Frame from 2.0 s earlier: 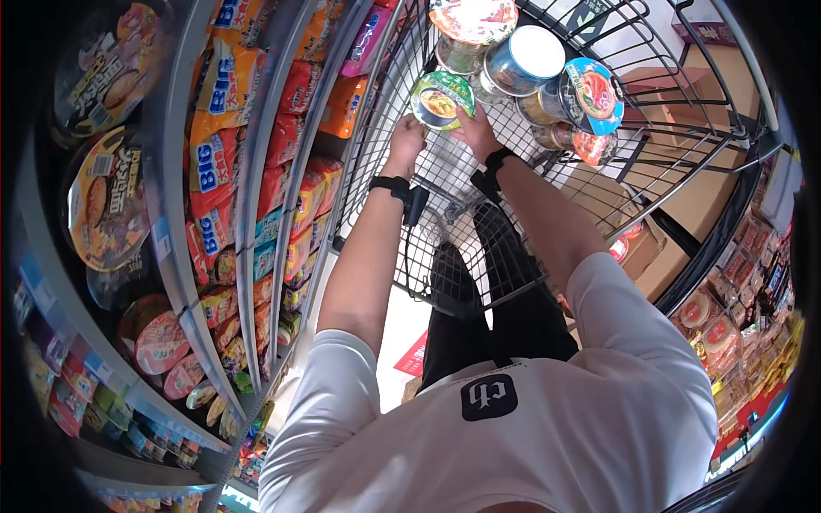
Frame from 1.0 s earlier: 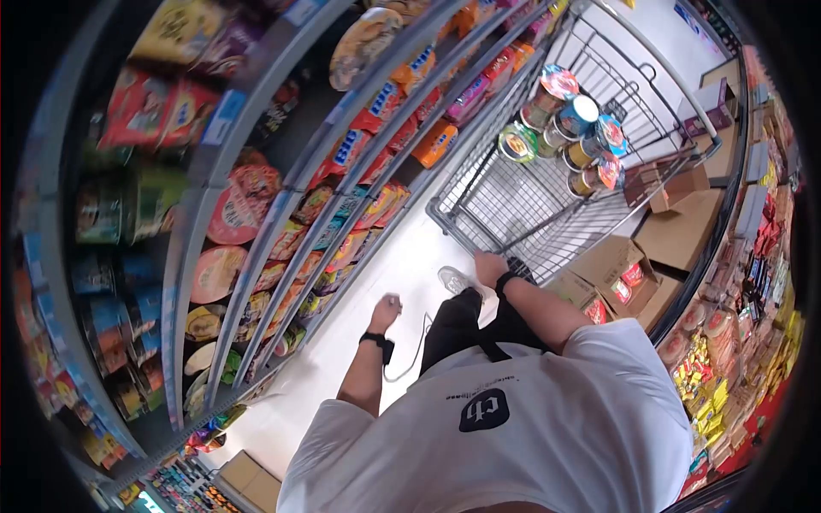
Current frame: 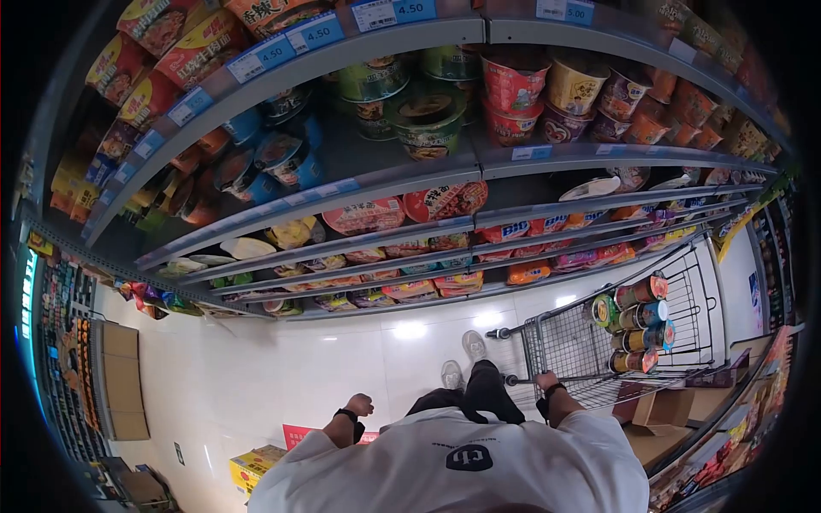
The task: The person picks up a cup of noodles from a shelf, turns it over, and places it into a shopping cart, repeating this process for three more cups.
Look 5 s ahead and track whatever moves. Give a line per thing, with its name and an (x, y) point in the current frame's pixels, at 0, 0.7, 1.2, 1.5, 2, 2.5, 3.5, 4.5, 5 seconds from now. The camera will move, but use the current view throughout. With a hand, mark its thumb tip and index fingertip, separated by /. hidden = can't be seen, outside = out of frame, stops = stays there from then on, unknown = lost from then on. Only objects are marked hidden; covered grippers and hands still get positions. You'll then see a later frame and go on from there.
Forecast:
large green noodle cup: (428, 124) (428, 124) (427, 121) (425, 121) (416, 116) (448, 212) (575, 299) (610, 393) (631, 431)
left hand: (372, 401)/(369, 404) (394, 248)/(397, 240) (429, 147)/(395, 126) (414, 119)/(377, 115) (388, 112)/(374, 118) (414, 221)/(417, 195) (553, 310)/(553, 277) (611, 420)/(604, 372) (629, 448)/(634, 417)
right hand: (534, 378)/(540, 377) (532, 235)/(532, 217) (441, 145)/(474, 103) (433, 130)/(464, 93) (425, 121)/(464, 90) (474, 228)/(472, 190) (598, 337)/(607, 301) (641, 432)/(654, 392) (641, 471)/(668, 434)

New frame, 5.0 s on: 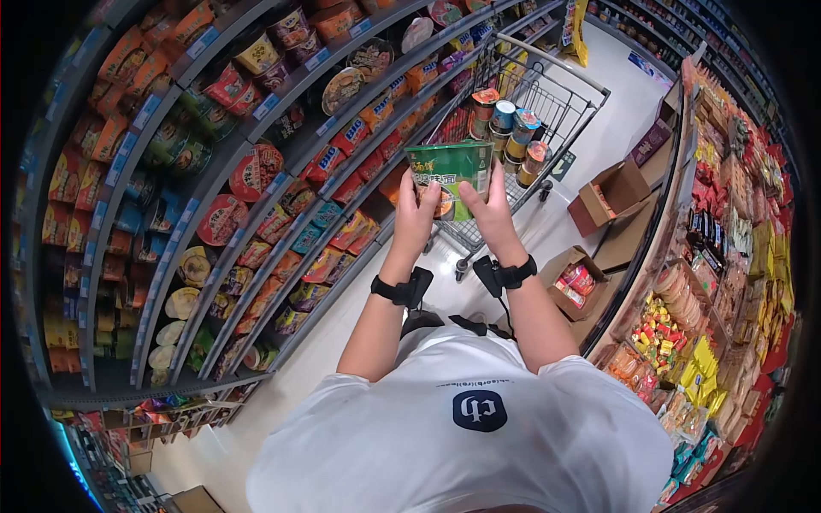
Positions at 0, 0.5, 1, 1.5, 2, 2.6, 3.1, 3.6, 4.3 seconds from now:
large green noodle cup: (450, 178) (474, 177) (474, 136) (457, 112) (467, 110) (462, 114) (459, 123) stops
left hand: (436, 182)/(428, 165) (449, 174)/(452, 157) (444, 130)/(455, 120) (454, 120)/(442, 95) (449, 148)/(446, 92) (430, 90)/(442, 84) (433, 97)/(452, 94) (436, 106)/(446, 100) (438, 123)/(444, 109)
right hand: (461, 183)/(485, 148) (501, 177)/(493, 159) (500, 143)/(512, 124) (455, 120)/(489, 105) (480, 122)/(493, 109) (479, 114)/(491, 105) (477, 120)/(485, 113) (460, 124)/(482, 113) (471, 119)/(476, 117)

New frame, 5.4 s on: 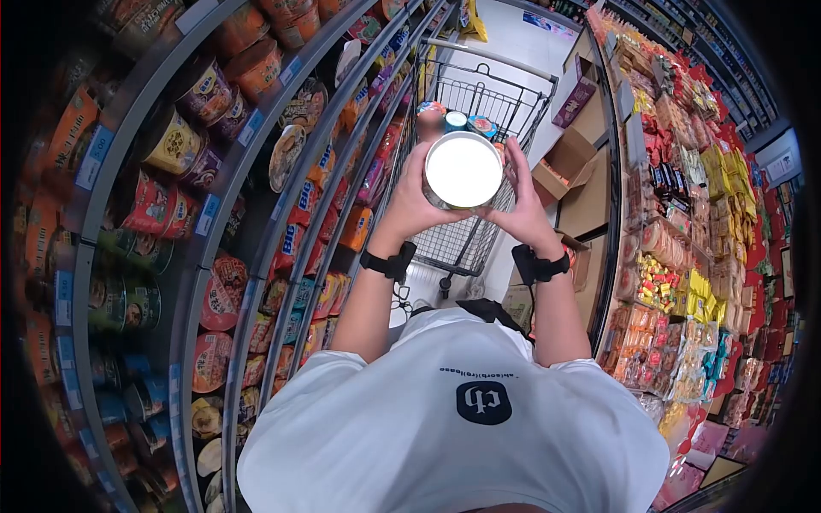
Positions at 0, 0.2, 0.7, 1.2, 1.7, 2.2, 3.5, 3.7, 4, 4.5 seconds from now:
large green noodle cup: (463, 172) (470, 183) (457, 171) (478, 176) (467, 171) (479, 137) (452, 175) (453, 172) (450, 171) (457, 174)
left hand: (471, 211)/(436, 135) (468, 223)/(449, 140) (472, 211)/(431, 131) (480, 233)/(451, 137) (463, 217)/(445, 132) (482, 177)/(461, 104) (459, 171)/(429, 155) (444, 168)/(416, 163) (445, 167)/(437, 169) (445, 163)/(439, 165)
right hand: (480, 206)/(512, 143) (474, 220)/(489, 147) (464, 206)/(502, 140) (454, 200)/(520, 163) (456, 212)/(499, 143) (468, 171)/(507, 113) (474, 172)/(470, 176) (465, 173)/(459, 175) (460, 175)/(457, 178) (464, 163)/(457, 167)

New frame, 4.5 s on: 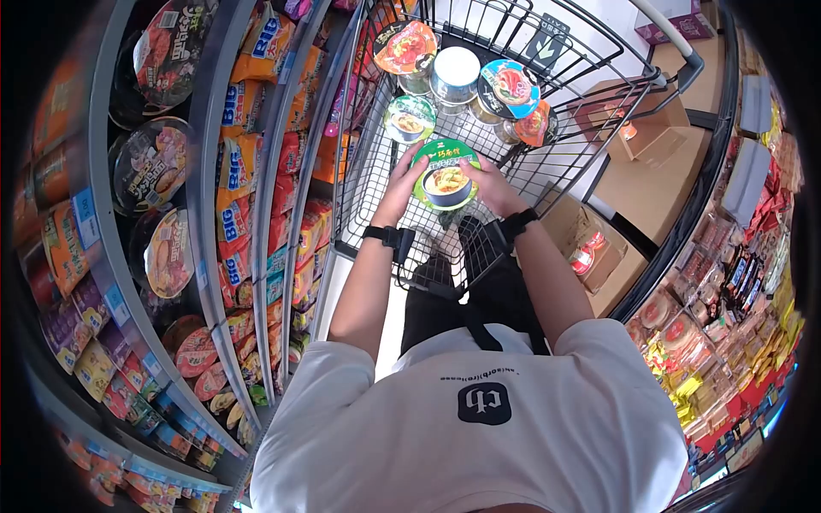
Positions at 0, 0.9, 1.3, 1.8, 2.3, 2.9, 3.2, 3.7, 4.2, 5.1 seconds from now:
large green noodle cup: (445, 174) (439, 149) (437, 146) (417, 150) (410, 157) (456, 146) (452, 151) (449, 158) (442, 131) (438, 151)
left hand: (425, 159)/(422, 143) (433, 155)/(426, 143) (443, 178)/(414, 137) (441, 177)/(400, 137) (436, 174)/(400, 151) (455, 165)/(437, 144) (467, 177)/(434, 137) (434, 154)/(455, 167) (433, 146)/(443, 148) (426, 164)/(431, 169)
right hand: (459, 161)/(450, 155) (460, 145)/(456, 142) (460, 143)/(455, 147) (448, 138)/(442, 149) (445, 150)/(451, 149) (467, 151)/(473, 144) (469, 155)/(473, 163) (448, 176)/(477, 138) (442, 152)/(461, 116) (451, 183)/(453, 160)

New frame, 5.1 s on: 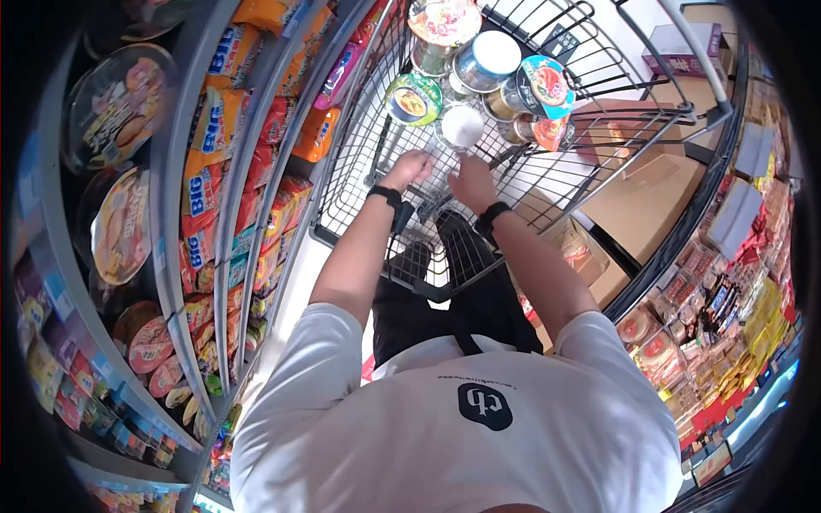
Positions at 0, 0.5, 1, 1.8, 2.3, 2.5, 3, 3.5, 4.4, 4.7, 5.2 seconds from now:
red noodle cup: hidden (69, 397) (69, 397) (69, 397) (69, 397) (69, 397) (70, 397) (94, 440) (125, 427) (129, 429) (133, 431)
left hand: (427, 152)/(431, 159) (333, 266)/(335, 256) (351, 368)/(356, 370) (302, 348)/(306, 342) (144, 432)/(136, 418) (113, 440)/(105, 423) (81, 400)/(71, 402) (102, 439)/(95, 440) (138, 450)/(123, 417) (138, 448)/(124, 412) (141, 449)/(125, 420)
right hand: (454, 176)/(459, 152) (385, 272)/(396, 259) (397, 260)/(417, 254) (417, 243)/(426, 221) (101, 381)/(88, 357) (89, 440)/(72, 418) (90, 421)/(58, 393) (113, 456)/(79, 444) (122, 450)/(108, 418) (139, 465)/(101, 414) (137, 459)/(98, 413)

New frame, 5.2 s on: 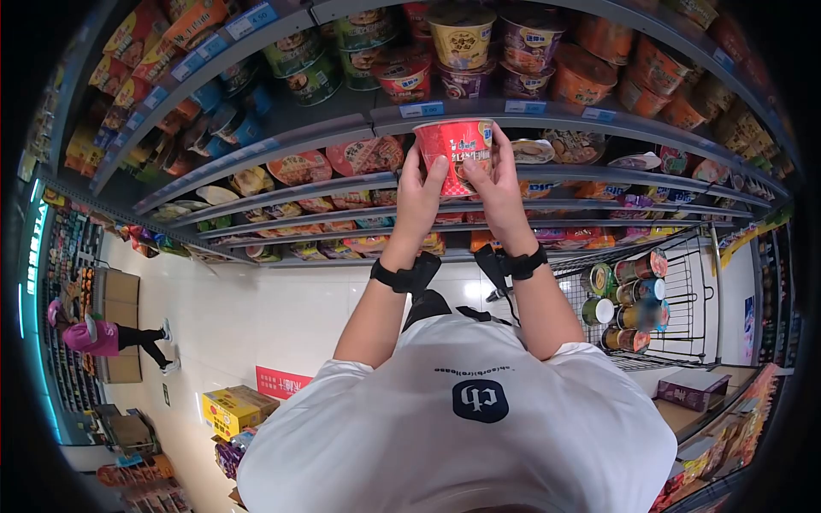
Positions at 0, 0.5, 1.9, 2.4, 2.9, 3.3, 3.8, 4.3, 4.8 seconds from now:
red noodle cup: (455, 155) (459, 158) (459, 239) (538, 329) (595, 421) (622, 408) (642, 367) (658, 344) (657, 346)
left hand: (441, 158)/(435, 139) (455, 168)/(438, 148) (450, 273)/(460, 192) (522, 354)/(542, 277) (569, 433)/(619, 386) (599, 412)/(640, 382) (621, 377)/(638, 345) (648, 353)/(667, 323) (653, 340)/(645, 330)
right hand: (470, 158)/(487, 124) (477, 158)/(482, 131) (441, 277)/(503, 215) (500, 349)/(589, 325) (560, 430)/(630, 414) (595, 415)/(646, 408) (637, 370)/(661, 380) (645, 356)/(674, 347) (650, 348)/(671, 350)

